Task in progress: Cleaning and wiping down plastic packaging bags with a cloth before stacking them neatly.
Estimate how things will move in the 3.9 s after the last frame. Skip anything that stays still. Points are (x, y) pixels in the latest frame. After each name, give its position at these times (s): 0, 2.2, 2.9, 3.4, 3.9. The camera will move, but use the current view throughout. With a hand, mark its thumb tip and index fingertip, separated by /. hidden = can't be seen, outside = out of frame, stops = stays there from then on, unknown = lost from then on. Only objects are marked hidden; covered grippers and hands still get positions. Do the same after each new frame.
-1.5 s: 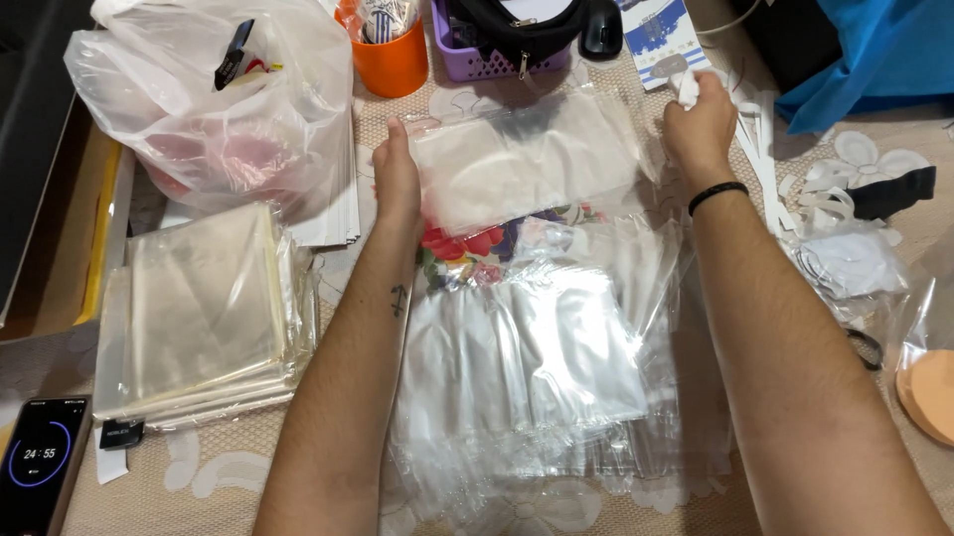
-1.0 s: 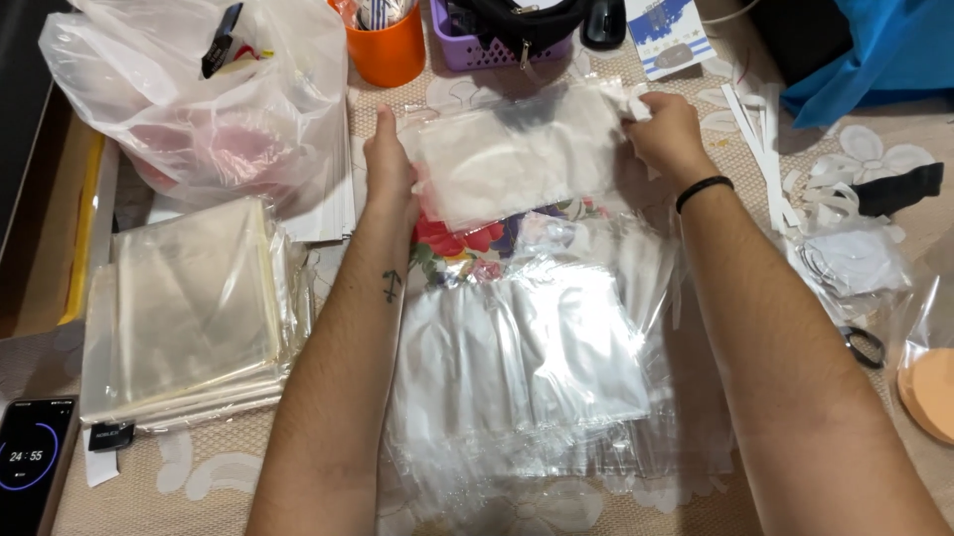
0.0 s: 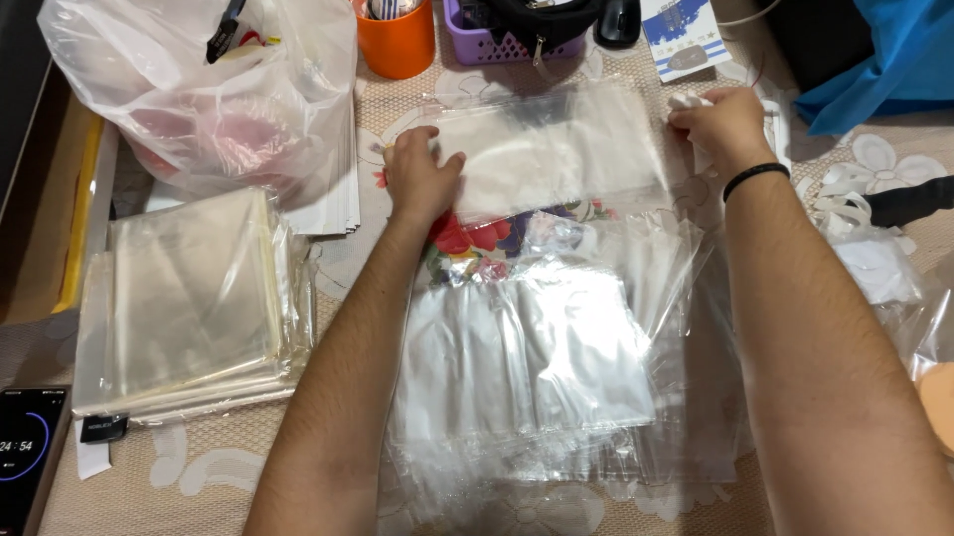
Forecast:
white wiping cloth: (692, 122) (753, 4) (649, 147) (672, 145) (691, 151)
clear plastic packaging bag: (552, 149) (596, 95) (531, 157) (539, 155) (546, 155)
left hand: (460, 152)/(437, 133) (493, 95)/(471, 77) (454, 167)/(431, 131) (453, 132)/(401, 129) (423, 101)/(399, 124)
right hand: (668, 121)/(686, 112) outside (621, 145)/(628, 133) (638, 143)/(652, 131) (670, 143)/(700, 113)

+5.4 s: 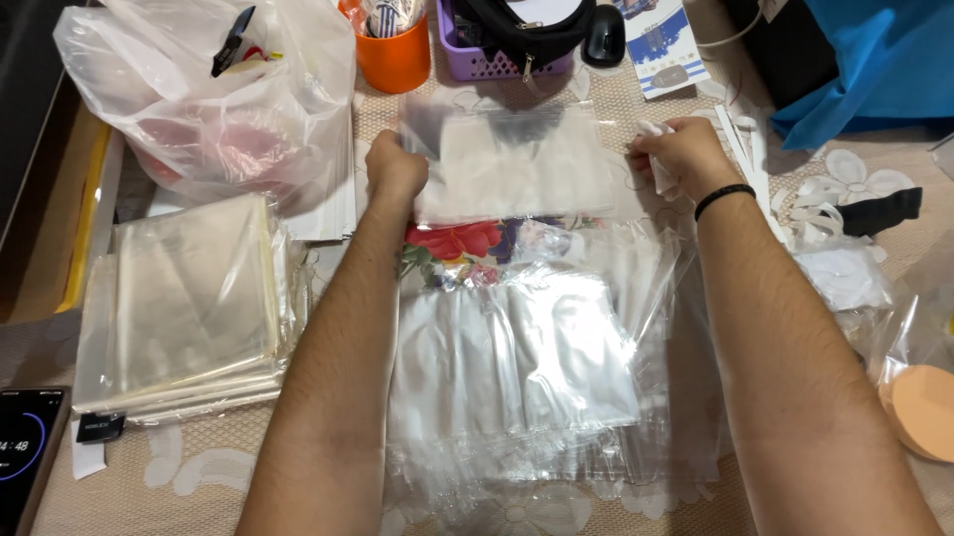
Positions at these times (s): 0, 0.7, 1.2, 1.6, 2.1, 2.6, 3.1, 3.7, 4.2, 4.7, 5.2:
white wiping cloth: (659, 155) (638, 137) (646, 147) (490, 312) (470, 373) (532, 316) (388, 441) (405, 365) (517, 291) (467, 335) (548, 326)
left hand: (420, 165)/(403, 141) (410, 128)/(388, 113) (526, 170)/(489, 125) (505, 362)/(501, 325) outside/(473, 430) outside/(484, 449) outside/(515, 427) outside/(515, 430) (464, 469)/(455, 390) (417, 426)/(404, 344) (421, 425)/(406, 340)
right hand: (637, 145)/(643, 140) (617, 136)/(631, 118) (662, 76)/(642, 103) (515, 356)/(517, 304) (486, 456)/(457, 409) (568, 311)/(540, 286) (389, 434)/(384, 428) (410, 372)/(392, 352) (527, 307)/(511, 272) (472, 370)/(454, 337) (578, 325)/(547, 295)

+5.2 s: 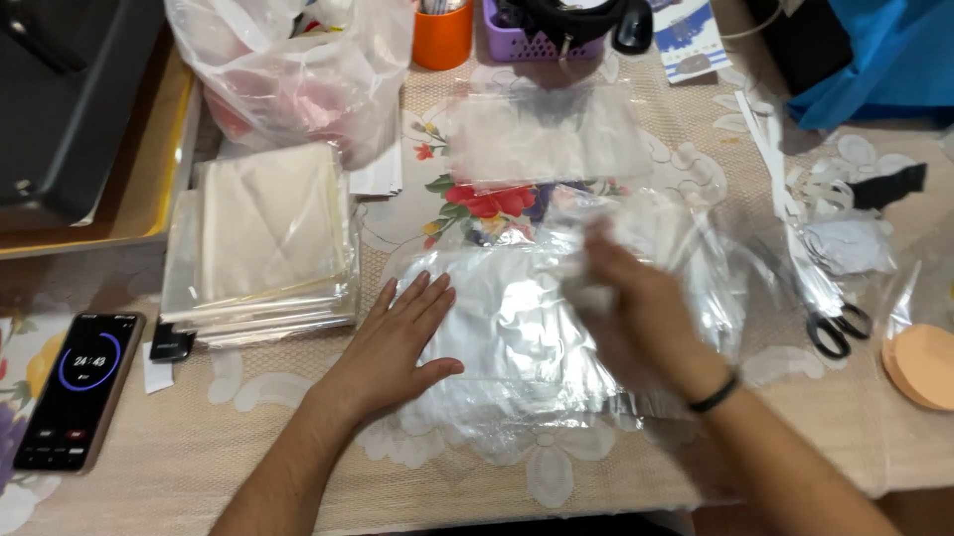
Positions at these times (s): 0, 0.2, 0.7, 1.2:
white wiping cloth: (587, 286) (493, 305) (498, 317) (690, 331)
right hand: (616, 285)/(587, 257) (495, 351)/(467, 327) (518, 384)/(483, 330) (678, 378)/(671, 332)

